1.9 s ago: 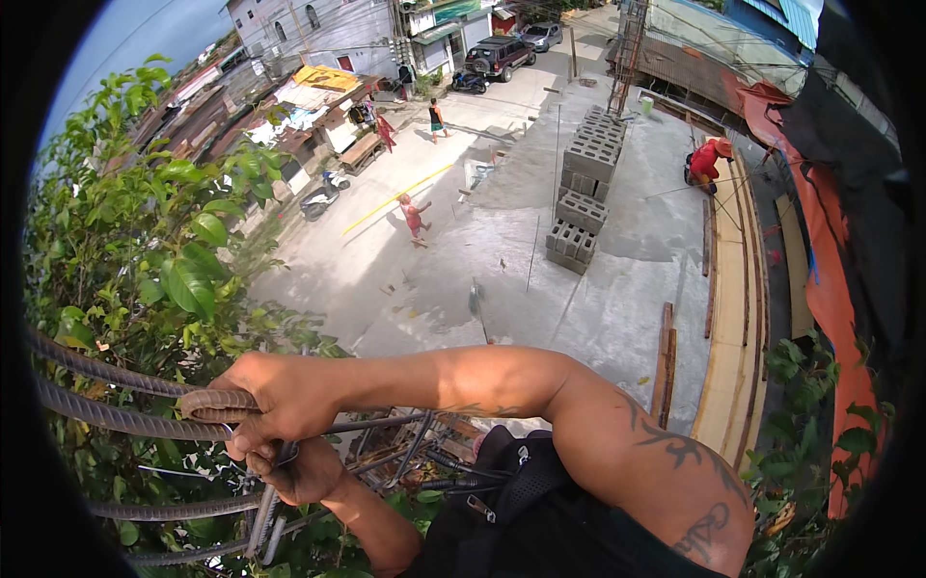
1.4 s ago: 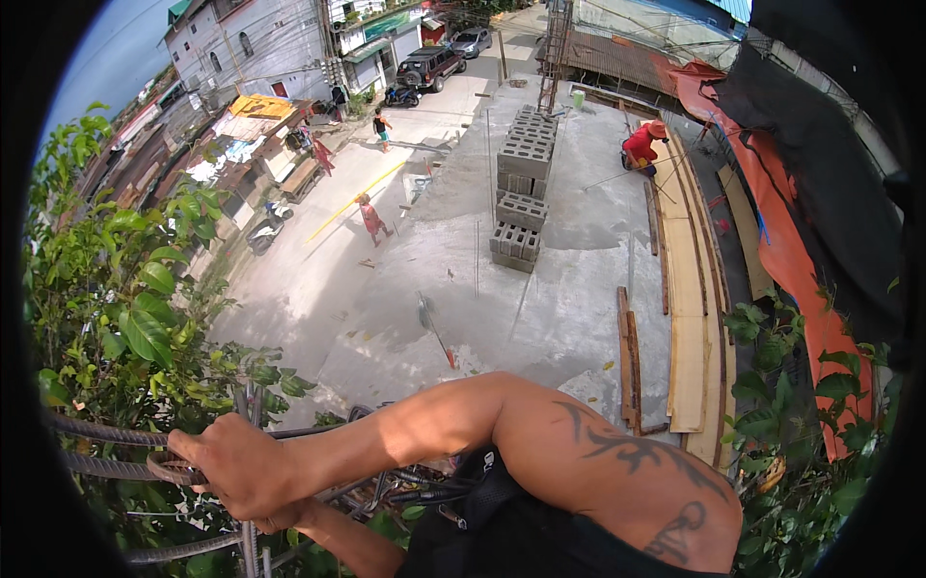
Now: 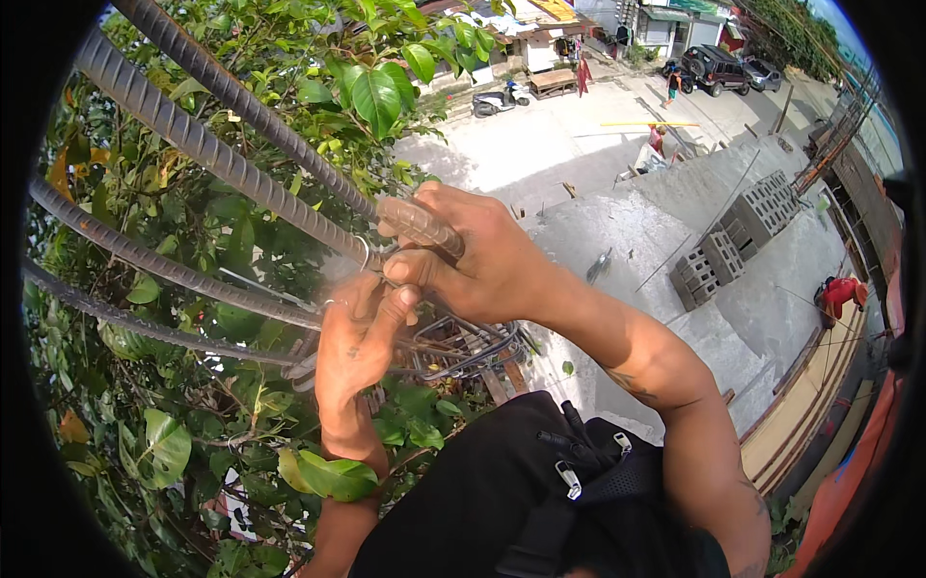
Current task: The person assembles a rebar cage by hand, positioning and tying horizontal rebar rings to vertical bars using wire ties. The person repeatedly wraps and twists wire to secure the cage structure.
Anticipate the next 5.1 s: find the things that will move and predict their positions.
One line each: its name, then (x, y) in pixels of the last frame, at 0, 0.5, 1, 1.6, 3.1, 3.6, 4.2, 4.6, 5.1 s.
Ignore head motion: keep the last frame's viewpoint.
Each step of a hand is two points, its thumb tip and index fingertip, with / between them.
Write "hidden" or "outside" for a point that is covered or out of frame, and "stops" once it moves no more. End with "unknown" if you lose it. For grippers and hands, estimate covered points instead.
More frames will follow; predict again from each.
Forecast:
rusty hooked rebar tool: (420, 227) (605, 372) (637, 463) (594, 393) (517, 320) (515, 317) (515, 310) (520, 320) (510, 299)
thin silver tie wire: (354, 277) (360, 277) (407, 295) (407, 295) hidden hidden hidden hidden hidden
left hand: (412, 291)/(411, 283) (443, 285)/(425, 285) (463, 307)/(415, 277) (399, 337)/(323, 274) (415, 377)/(408, 377) (420, 375)/(406, 372) (414, 365)/(409, 370) (407, 355)/(406, 368) (402, 341)/(409, 353)
right hand: (398, 259)/(393, 212) (583, 344)/(588, 358) (598, 460)/(606, 457) (583, 395)/(586, 395) (513, 333)/(517, 334) (517, 331)/(521, 332) (511, 327)/(518, 330) (509, 323)/(515, 321) (504, 303)/(511, 304)

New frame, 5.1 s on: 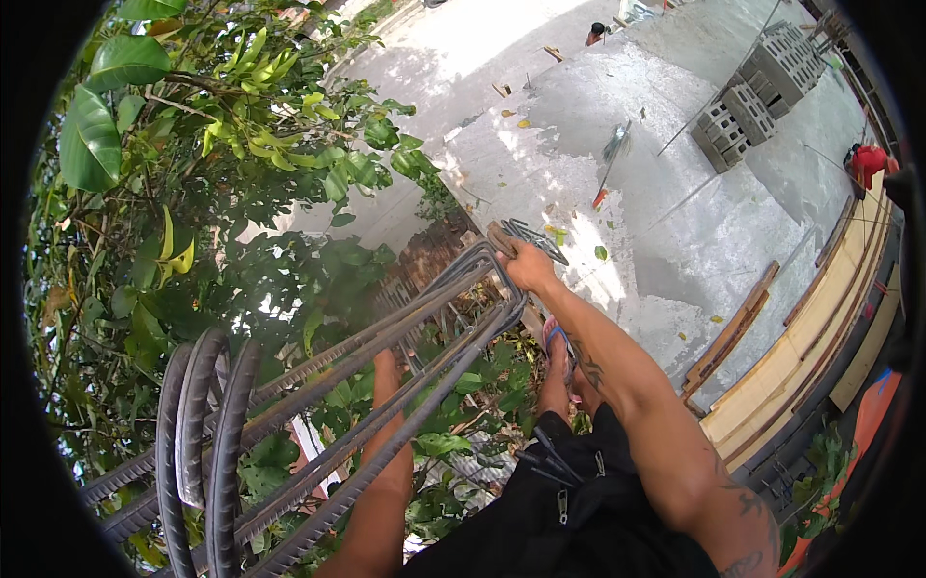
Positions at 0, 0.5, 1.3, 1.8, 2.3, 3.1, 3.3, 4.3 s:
rusty hooked rebar tool: (505, 243) (522, 251) (491, 240) (489, 226) (576, 252) (575, 264) (555, 289) (535, 292)
left hand: (384, 330)/(399, 338) (390, 327)/(404, 338) (377, 331)/(381, 339) (391, 332)/(400, 332) (401, 349)/(392, 347) (393, 343)/(392, 344) (394, 346)/(391, 346) (395, 362)/(389, 346)
right hand: (496, 255)/(508, 247) (483, 250)/(496, 241) (485, 240)/(503, 256) (479, 239)/(497, 252) (561, 254)/(565, 249) (595, 306)/(579, 287) (579, 322)/(562, 314) (563, 313)/(547, 314)

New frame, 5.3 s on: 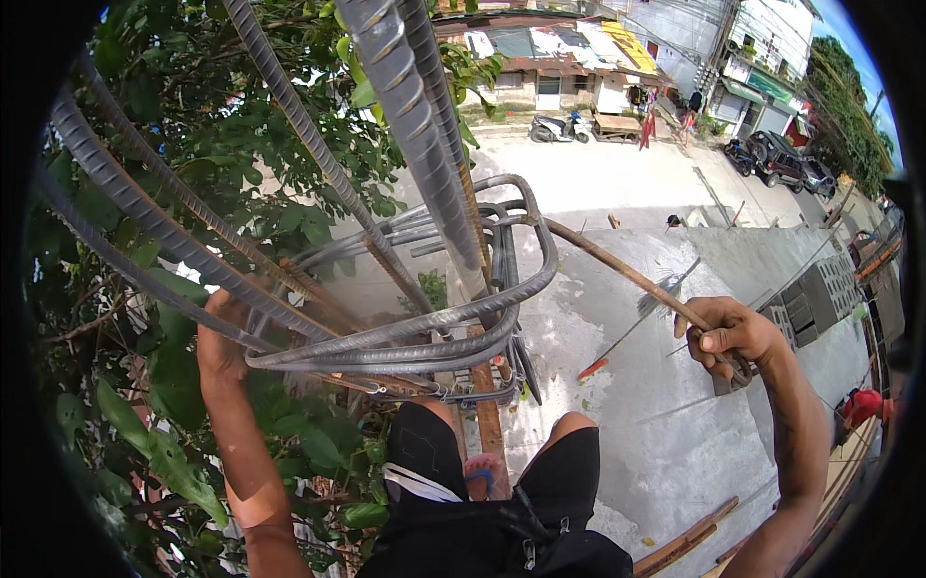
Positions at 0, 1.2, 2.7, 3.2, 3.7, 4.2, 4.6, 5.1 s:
rusty hooked rebar tool: (644, 285) (650, 287) (545, 336) (547, 373) (541, 371) (520, 364) (500, 367) (506, 374)
left hand: (220, 287)/(251, 276) (276, 316)/(280, 277) (263, 302)/(265, 295) (257, 299)/(264, 289) (259, 300)/(266, 290) (256, 292)/(255, 286) (246, 293)/(257, 288) (247, 285)/(258, 279)
right hand: (700, 351)/(686, 340) (712, 369)/(723, 355) (534, 442)/(535, 439) (523, 438)/(525, 451) (519, 440)/(523, 450) (490, 426)/(490, 425) (469, 426)/(476, 415) (473, 432)/(471, 422)

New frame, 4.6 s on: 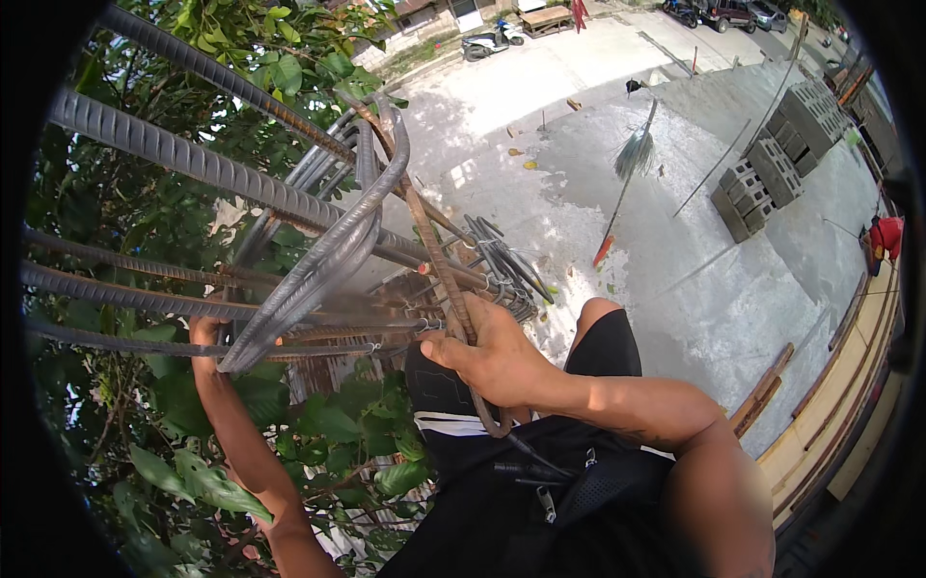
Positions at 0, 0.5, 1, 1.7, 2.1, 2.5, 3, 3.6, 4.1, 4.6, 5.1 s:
rusty hooked rebar tool: (443, 275) (451, 279) (456, 282) (473, 122) (445, 69) (377, 53) hidden hidden hidden hidden hidden
stack of rectangular rebar rings: (321, 238) (325, 232) (323, 238) (325, 235) (318, 224) (250, 251) hidden hidden hidden hidden hidden
left hand: (220, 316)/(228, 307) (217, 308)/(227, 299) (222, 320)/(230, 309) (201, 308)/(205, 290) (207, 306)/(209, 286) (180, 300)/(186, 297) (66, 308)/(76, 300) unknown
right hand: (429, 347)/(443, 334) (430, 352)/(443, 343) (439, 352)/(444, 358) (518, 167)/(523, 153) (454, 143)/(460, 167) (381, 149)/(411, 150) unknown

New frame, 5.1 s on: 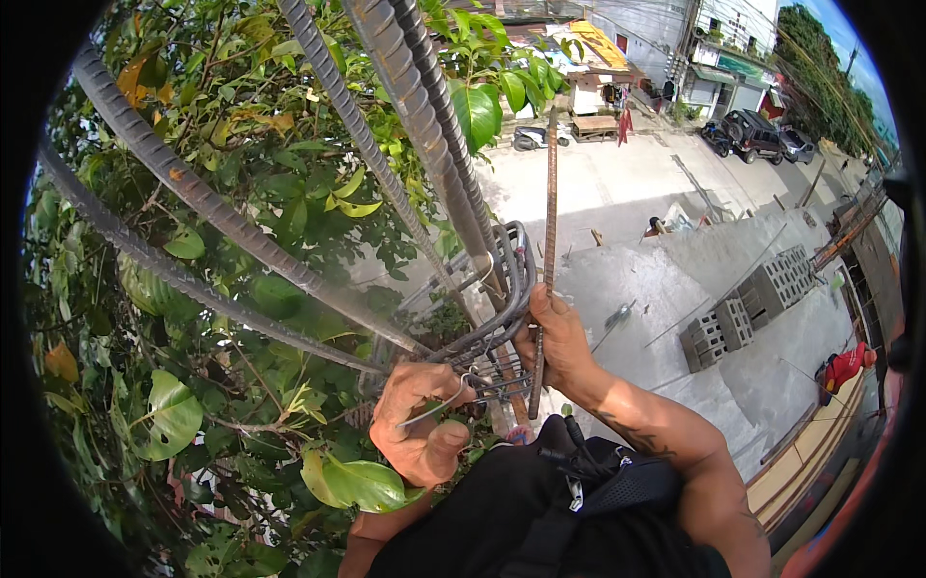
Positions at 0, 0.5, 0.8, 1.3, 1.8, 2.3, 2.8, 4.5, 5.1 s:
rusty hooked rebar tool: (550, 260) (535, 267) (530, 264) (533, 263) (541, 289) (542, 295) (538, 299) (552, 299) (546, 291)
small bunch of rebar rings with red mark: (463, 306) (455, 313) (455, 313) (457, 314) (455, 316) (459, 314) (451, 314) (453, 335) (451, 330)
thin silver tie wire: (438, 405) (426, 388) (444, 380) (462, 373) (463, 380) (450, 407) (444, 413) hidden hidden
left hand: (461, 442)/(428, 368) (423, 388)/(440, 390) (442, 373)/(475, 386) (447, 375)/(444, 346) (460, 385)/(462, 355) (466, 365)/(492, 367) (410, 436)/(405, 422) (511, 426)/(465, 387) (498, 396)/(473, 374)
right hand: (540, 283)/(519, 314) (537, 277)/(516, 316) (534, 282)/(523, 319) (534, 283)/(528, 328) (544, 285)/(531, 335) (544, 289)/(533, 344) (541, 289)/(534, 341) (551, 298)/(536, 344) (543, 290)/(533, 335)

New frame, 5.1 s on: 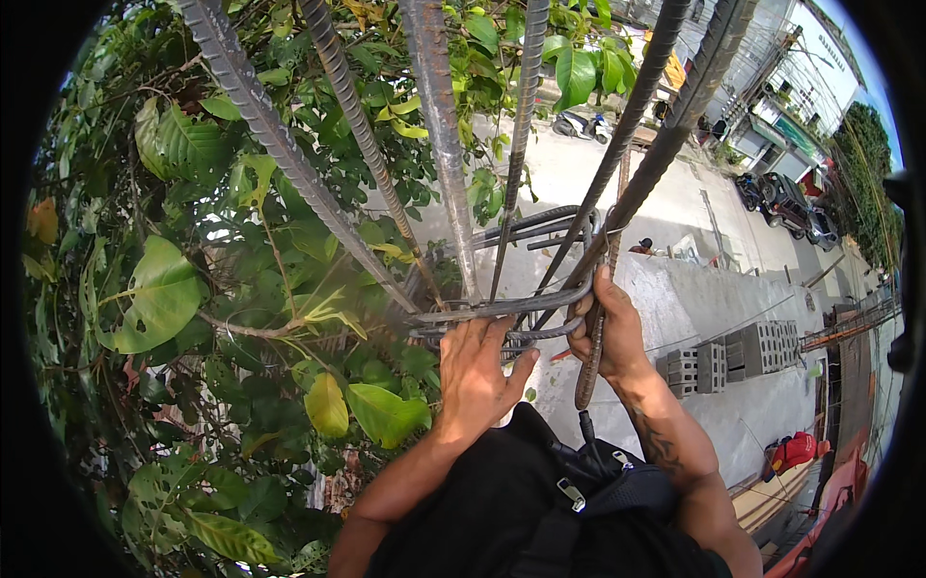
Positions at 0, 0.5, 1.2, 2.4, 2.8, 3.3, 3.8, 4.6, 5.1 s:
rusty hooked rebar tool: (611, 267) (608, 264) (602, 261) (628, 250) (633, 236) (657, 288) (575, 365) (532, 327) (530, 321)
small bunch of rebar rings with red mark: (503, 277) (508, 276) (503, 274) (585, 265) (576, 264) stops
thin silver tie wire: hidden hidden hidden hidden (592, 225) (579, 218) (582, 237) (601, 255) (596, 250)
left hand: (527, 360)/(509, 330) (480, 333)/(492, 300) (544, 383)/(556, 383) (593, 270)/(609, 300) (609, 299)/(573, 239) (620, 233)/(594, 254) (611, 240)/(592, 257) (627, 265)/(593, 286) (624, 269)/(593, 272)
right hand: (609, 265)/(584, 307) (604, 266)/(581, 310) (583, 282)/(574, 303) (576, 313)/(596, 289) (574, 297)/(591, 279) (625, 310)/(626, 332) (557, 379)/(562, 391) (522, 337)/(522, 348) (524, 337)/(525, 340)

